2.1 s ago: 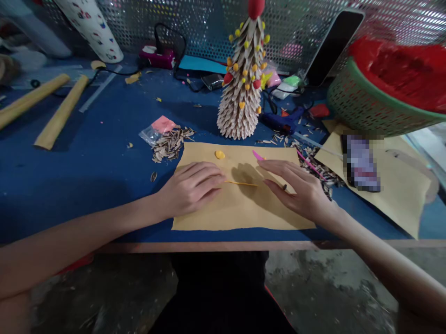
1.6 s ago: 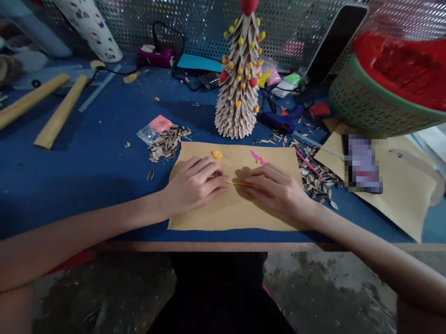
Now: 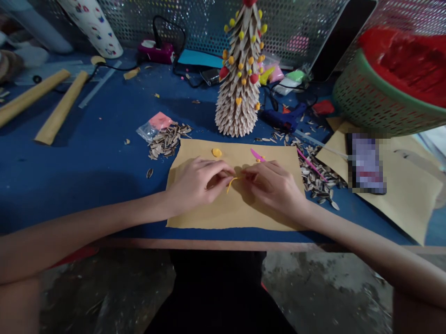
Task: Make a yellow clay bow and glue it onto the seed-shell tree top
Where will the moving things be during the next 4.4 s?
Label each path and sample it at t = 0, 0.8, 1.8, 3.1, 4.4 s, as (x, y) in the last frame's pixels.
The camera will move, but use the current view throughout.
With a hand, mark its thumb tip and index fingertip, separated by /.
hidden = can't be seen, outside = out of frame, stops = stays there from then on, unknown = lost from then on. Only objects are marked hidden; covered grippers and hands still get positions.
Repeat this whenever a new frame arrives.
left hand: (232, 179)/(233, 176) (221, 201)/(232, 201) (224, 199)/(234, 187) (223, 196)/(230, 192) (224, 198)/(231, 193)

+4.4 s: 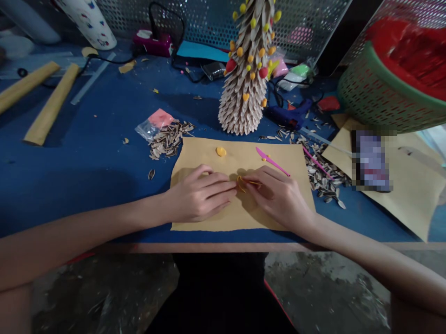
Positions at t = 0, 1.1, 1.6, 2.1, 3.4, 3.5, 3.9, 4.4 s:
thin yellow clay strand: (243, 180) (246, 177) (247, 176) (246, 178) (250, 179) (250, 179) (255, 178) (250, 180)
left hand: (230, 199)/(237, 194) (228, 198)/(235, 195) (229, 199)/(237, 194) (232, 202)/(237, 194) (233, 190)/(240, 189) (238, 185)/(241, 183) (244, 184)/(248, 182) (244, 186)/(246, 187)
right hand: (249, 182)/(242, 182) (249, 179)/(244, 175) (251, 180)/(247, 177) (252, 183)/(244, 179) (257, 183)/(251, 178) (259, 184)/(252, 178) (257, 188)/(251, 175) (252, 191)/(248, 178)

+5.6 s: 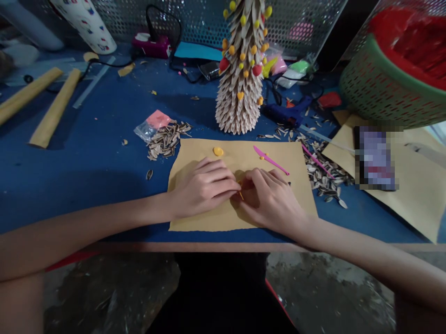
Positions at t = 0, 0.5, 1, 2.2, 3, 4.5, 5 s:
thin yellow clay strand: (241, 192) (237, 189) (235, 188) (233, 187) (232, 187) (229, 186) (228, 186)
left hand: (238, 188)/(237, 189) (234, 189)/(235, 191) (232, 187)/(234, 190) (229, 188)/(231, 191) (226, 187)/(229, 191) (225, 184)/(226, 186) (222, 184)/(223, 185)
right hand: (236, 193)/(246, 189) (236, 194)/(244, 187) (236, 193)/(244, 186) (244, 191)/(243, 193) (236, 191)/(239, 193) (235, 191)/(236, 193) (235, 192)/(235, 188)

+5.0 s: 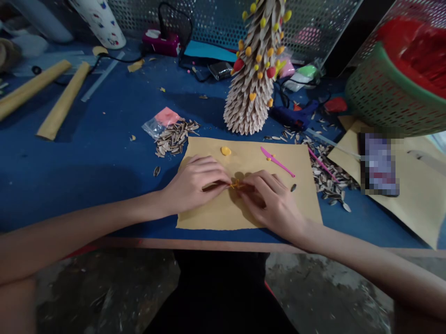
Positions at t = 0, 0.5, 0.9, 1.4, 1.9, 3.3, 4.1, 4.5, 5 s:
left hand: (230, 183)/(231, 185) (230, 184)/(231, 187) (230, 185)/(232, 188) (227, 187)/(228, 188) (231, 187)/(228, 188) (225, 186)/(225, 188) (228, 182)/(228, 182) (230, 172)/(228, 175) (231, 181)/(234, 180)
right hand: (242, 192)/(242, 187) (247, 193)/(245, 190) (252, 198)/(238, 190) (249, 199)/(239, 192) stops

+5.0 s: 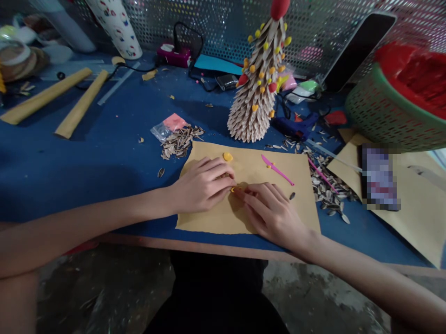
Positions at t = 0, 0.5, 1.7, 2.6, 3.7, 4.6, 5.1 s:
thin yellow clay strand: (233, 189) (237, 189) (238, 193) (238, 191) (240, 192) (244, 186) (247, 185)
left hand: (231, 186)/(234, 186) (234, 186)/(237, 188) (233, 185)/(241, 192) (234, 187)/(239, 191) (237, 192)/(236, 191) (244, 188)/(242, 187) (246, 188)/(244, 187)
right hand: (247, 203)/(239, 197) (249, 204)/(237, 195) (251, 203)/(244, 198) (243, 196)/(244, 194) (246, 190)/(245, 191) (250, 190)/(249, 186) (251, 184)/(251, 187)

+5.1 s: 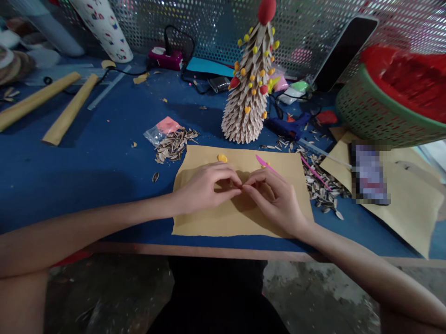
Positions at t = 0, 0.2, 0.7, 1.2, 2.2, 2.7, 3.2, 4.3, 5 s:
thin yellow clay strand: (242, 186) (245, 184) (245, 183) (245, 184) (245, 185) (246, 182) (248, 181) (250, 180) (252, 174)
left hand: (241, 189)/(240, 189) (240, 186)/(240, 185) (242, 188)/(241, 181) (243, 187)/(243, 187) (246, 186)/(243, 186) (246, 183)/(243, 184) (248, 182)/(245, 185) (247, 177)/(244, 181) (250, 171)/(247, 175)
right hand: (246, 185)/(247, 189) (249, 182)/(248, 179) (249, 181)/(251, 176) (245, 182)/(246, 177) (250, 182)/(248, 184) (252, 182)/(251, 176) (252, 183)/(249, 180) (256, 183)/(256, 179) (248, 180)/(250, 182)

